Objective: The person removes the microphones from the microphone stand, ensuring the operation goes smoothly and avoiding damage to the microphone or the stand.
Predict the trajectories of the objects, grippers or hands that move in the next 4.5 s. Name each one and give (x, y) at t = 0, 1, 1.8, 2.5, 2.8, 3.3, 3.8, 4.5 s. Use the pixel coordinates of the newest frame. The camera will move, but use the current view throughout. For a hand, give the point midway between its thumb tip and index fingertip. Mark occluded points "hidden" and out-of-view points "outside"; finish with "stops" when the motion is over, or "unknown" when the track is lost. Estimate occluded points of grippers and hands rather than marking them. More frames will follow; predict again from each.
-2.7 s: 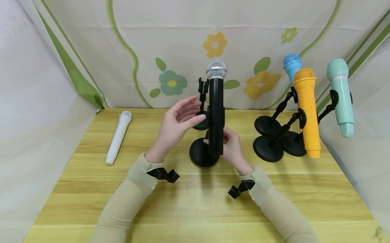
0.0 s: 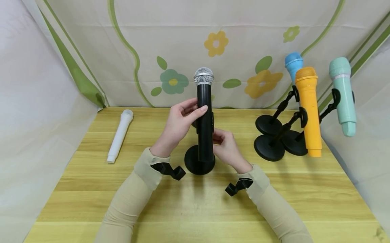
black microphone with silver head: (205, 115) (205, 108) (204, 102) stops
left hand: (204, 102) (204, 95) (204, 88) (204, 89) (203, 90) (203, 103) (205, 109) (204, 107)

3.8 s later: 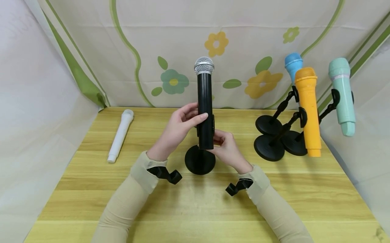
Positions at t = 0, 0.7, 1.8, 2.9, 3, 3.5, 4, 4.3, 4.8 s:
black microphone with silver head: (205, 103) (205, 103) (206, 99) (206, 93) (206, 91) (206, 87) (206, 84) (206, 80) (207, 76)
black microphone stand with round base: (202, 153) (202, 153) (202, 150) (203, 146) stops
left hand: (205, 109) (205, 107) (206, 103) (206, 94) (206, 93) (206, 88) (207, 85) (206, 81) (208, 78)

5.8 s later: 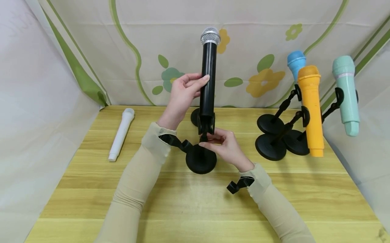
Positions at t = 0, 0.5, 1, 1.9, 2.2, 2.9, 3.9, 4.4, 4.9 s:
black microphone with silver head: (208, 72) (200, 56) (195, 66) (183, 86) (181, 92) (171, 109) (155, 123) (149, 127) (145, 133)
left hand: (205, 74) (198, 62) (193, 70) (181, 89) (178, 95) (168, 111) (151, 124) (145, 127) (141, 130)

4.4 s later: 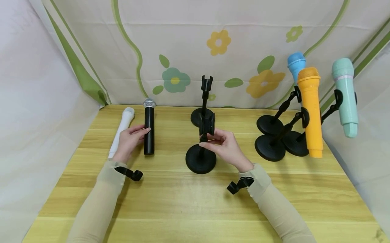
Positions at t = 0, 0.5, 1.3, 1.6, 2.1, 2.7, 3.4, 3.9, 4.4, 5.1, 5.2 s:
black microphone with silver head: (149, 127) (145, 132) (140, 134) (139, 133) (139, 133) (139, 134) (141, 133) (135, 134) stops
left hand: (145, 127) (141, 130) (137, 131) (136, 132) (135, 132) (135, 125) (137, 135) (132, 135) (130, 133) (180, 125) (189, 126)

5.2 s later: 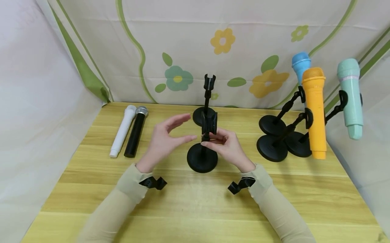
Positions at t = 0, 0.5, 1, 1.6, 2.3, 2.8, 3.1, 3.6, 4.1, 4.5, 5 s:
black microphone stand with round base: (205, 143) (205, 144) (205, 144) (205, 144) (205, 144) (208, 142) (220, 130) (234, 101) (235, 106) stops
left hand: (191, 125) (210, 124) (210, 130) (207, 134) (210, 139) (212, 136) (224, 120) (239, 91) (240, 94) (240, 96) (239, 98)
right hand: (204, 139) (205, 139) (205, 139) (203, 142) (201, 151) (206, 148) (218, 133) (231, 105) (233, 106) (236, 107) (237, 106)

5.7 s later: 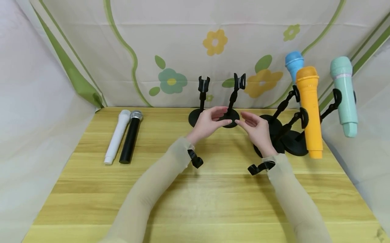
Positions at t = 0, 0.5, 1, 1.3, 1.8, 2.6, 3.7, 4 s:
blue toy microphone: (295, 74) (295, 74) (295, 74) (295, 74) (291, 81) (279, 80) (255, 104) (235, 112)
black microphone stand with round base: (279, 111) (279, 111) (279, 111) (279, 111) (273, 107) (260, 103) (241, 124) (224, 136)
left hand: (230, 114) (233, 128) (228, 137) (226, 137) (219, 137) (217, 136) (211, 124) (208, 119)
right hand: (241, 116) (263, 111) (279, 107) (280, 106) (275, 102) (263, 98) (244, 128) (228, 133)

